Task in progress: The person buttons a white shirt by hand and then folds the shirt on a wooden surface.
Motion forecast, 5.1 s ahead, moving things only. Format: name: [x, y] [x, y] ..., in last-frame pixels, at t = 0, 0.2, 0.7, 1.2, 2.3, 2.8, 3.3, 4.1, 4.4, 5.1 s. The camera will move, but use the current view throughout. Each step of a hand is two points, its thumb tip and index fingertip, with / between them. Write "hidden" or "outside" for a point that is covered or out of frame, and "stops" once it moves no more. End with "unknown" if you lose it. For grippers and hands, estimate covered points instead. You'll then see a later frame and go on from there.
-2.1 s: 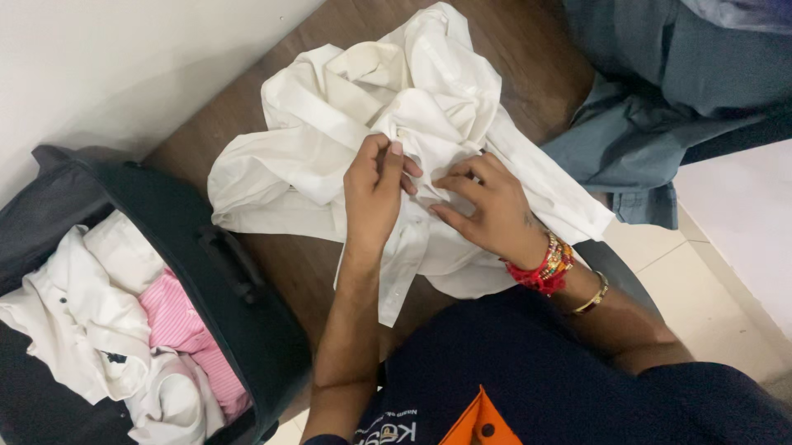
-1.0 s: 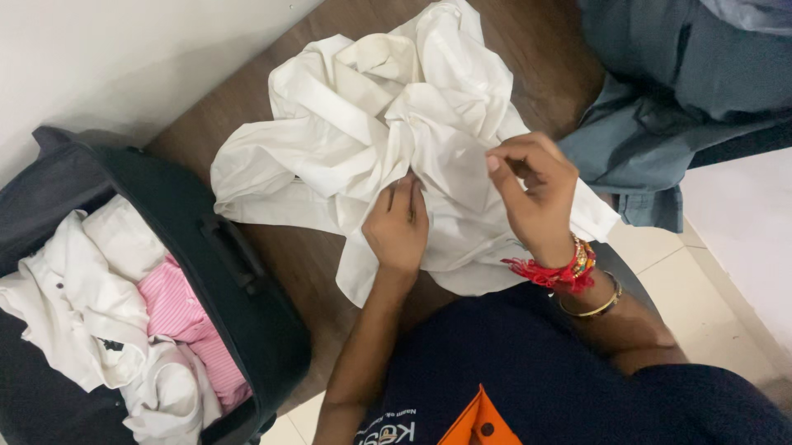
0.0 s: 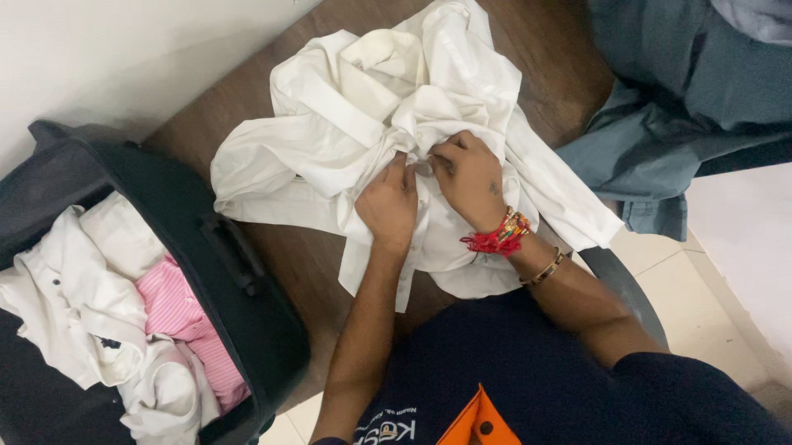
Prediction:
left hand: [411, 168]/[403, 155] [416, 168]/[409, 162] [434, 200]/[426, 192] [435, 207]/[435, 195] [434, 199]/[429, 189] [433, 198]/[430, 187] [432, 201]/[429, 190] [423, 196]/[411, 192] [426, 199]/[424, 196] [435, 205]/[437, 202]
right hand: [435, 161]/[434, 151] [442, 154]/[444, 156] [447, 200]/[444, 180] [441, 198]/[444, 185] [449, 200]/[446, 188] [456, 193]/[448, 187] [444, 206]/[440, 192] [435, 213]/[435, 195] [442, 210]/[440, 195] [453, 205]/[449, 194]

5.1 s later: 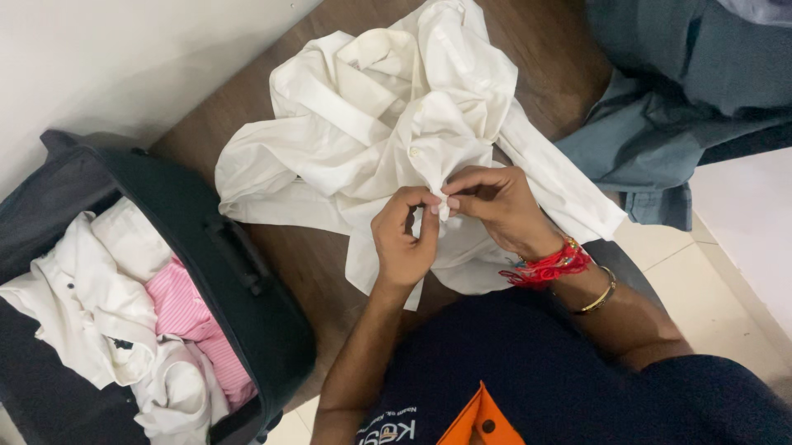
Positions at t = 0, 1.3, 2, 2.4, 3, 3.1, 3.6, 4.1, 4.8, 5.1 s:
white button-up shirt: [408, 147] [409, 147] [408, 150] [393, 155] [391, 154] [395, 154] [389, 150] [388, 153] [393, 154] [385, 157]
left hand: [434, 203]/[436, 200] [437, 204]/[428, 186] [433, 199]/[433, 191] [379, 155]/[375, 139] [397, 182]/[389, 171] [395, 178]/[383, 175] [393, 194]/[384, 162] [393, 221]/[391, 201] [404, 213]/[401, 206] [412, 226]/[407, 222]
right hand: [452, 203]/[448, 191] [449, 204]/[445, 191] [439, 201]/[440, 192] [427, 196]/[434, 186] [417, 192]/[421, 160] [416, 204]/[424, 161] [496, 195]/[485, 191] [457, 212]/[460, 204] [465, 200]/[466, 195] [451, 221]/[448, 209]

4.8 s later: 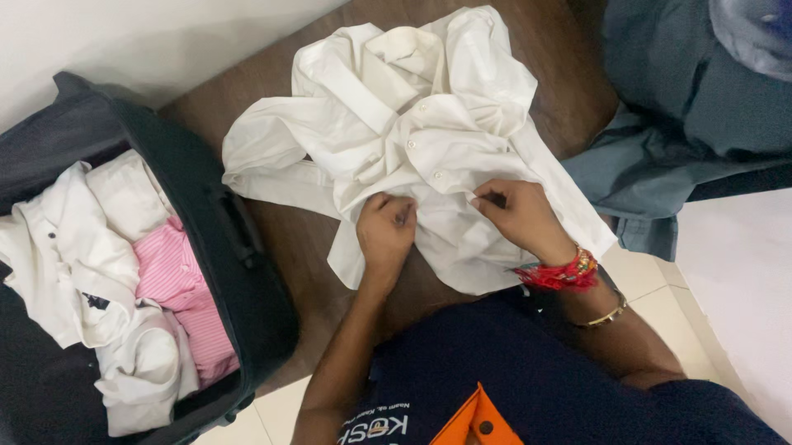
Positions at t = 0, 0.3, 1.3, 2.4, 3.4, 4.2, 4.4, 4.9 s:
left hand: [413, 208]/[411, 202] [424, 221]/[419, 216] [417, 248]/[411, 235] [431, 233]/[425, 222] [435, 235]/[430, 226] [443, 236]/[438, 226] [448, 235]/[445, 226] [451, 231]/[447, 227]
right hand: [476, 203]/[477, 199] [463, 220]/[460, 208] [431, 249]/[431, 234] [452, 237]/[451, 229] [451, 236]/[445, 231] [473, 233]/[456, 226] [466, 227]/[454, 224] [452, 236]/[460, 228]

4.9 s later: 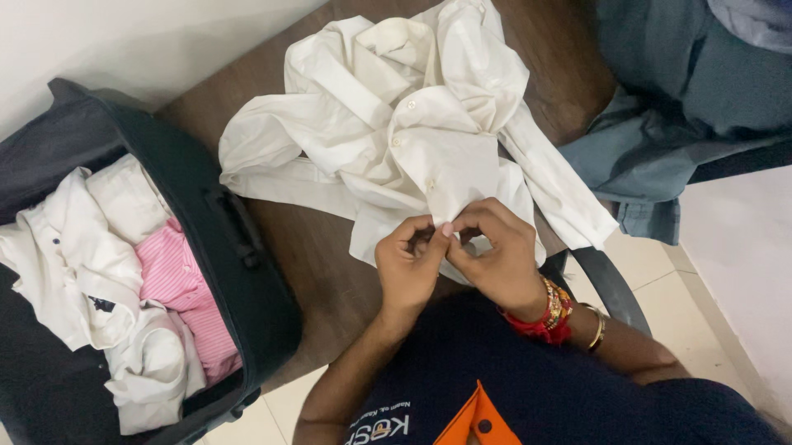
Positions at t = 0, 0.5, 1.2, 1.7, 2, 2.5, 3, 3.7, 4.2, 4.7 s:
white button-up shirt: [407, 141] [405, 140] [406, 142] [410, 143] [410, 144] [410, 140] [406, 143] [407, 147] [405, 158] [432, 194]
left hand: [448, 227]/[444, 223] [440, 225]/[429, 214] [439, 226]/[430, 233] [430, 194]/[419, 192] [431, 198]/[419, 173] [435, 218]/[429, 202] [443, 205]/[438, 204] [427, 312]/[425, 283] [355, 138]/[339, 76] [346, 171]/[349, 163]
right hand: [448, 232]/[456, 224] [448, 239]/[460, 224] [450, 228]/[456, 214] [472, 209]/[461, 217] [452, 231]/[460, 222] [467, 220]/[459, 209] [498, 205]/[493, 202] [479, 285]/[472, 267] [480, 89]/[484, 58] [547, 132]/[551, 124]

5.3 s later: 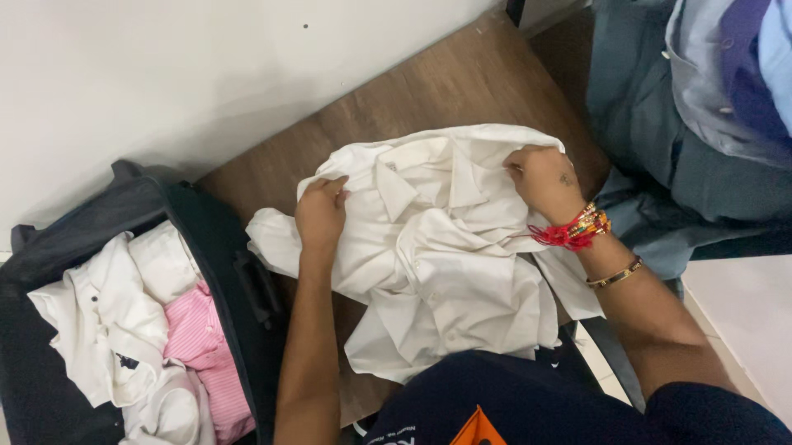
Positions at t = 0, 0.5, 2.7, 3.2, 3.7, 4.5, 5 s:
white button-up shirt: [431, 245] [430, 241] [405, 4] [598, 20] [404, 174] [376, 188] [380, 201]
left hand: [347, 197]/[341, 174] [339, 193]/[334, 193] unknown
right hand: [510, 172]/[509, 165] [504, 155]/[504, 150] outside [774, 250]/outside [357, 349]/[347, 322] [491, 324]/[489, 322] [522, 267]/[512, 258]

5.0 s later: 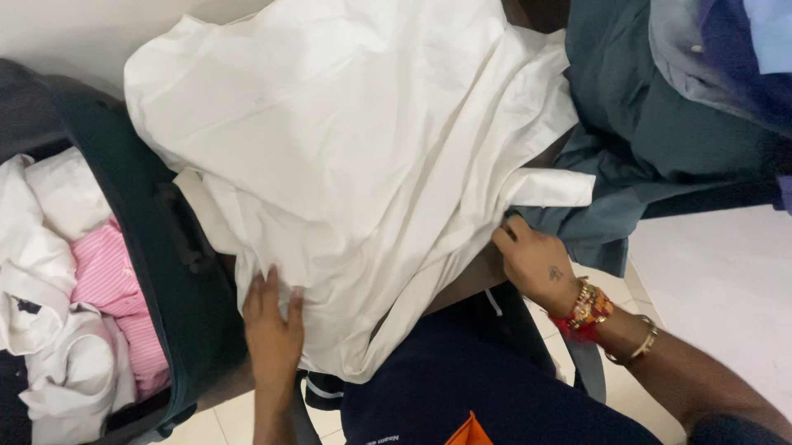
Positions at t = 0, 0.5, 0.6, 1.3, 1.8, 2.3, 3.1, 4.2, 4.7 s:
white button-up shirt: [353, 161] [362, 140] [365, 135] [355, 122] [372, 137] [372, 168] [369, 160] [357, 133] [430, 122]
left hand: [293, 295]/[277, 274] [350, 210]/[307, 184] [334, 191]/[297, 169] [255, 216]/[228, 207] [245, 272]/[243, 279] [207, 330]/[214, 350] [240, 313]/[230, 280] [496, 121]/[478, 104] outside
right hand: [507, 245]/[498, 236] [553, 191]/[541, 176] [557, 229]/[546, 214] [502, 123]/[496, 104] [567, 226]/[569, 212] [547, 231]/[540, 232] [530, 128]/[557, 96] [443, 271]/[438, 251] [615, 160]/[648, 124]

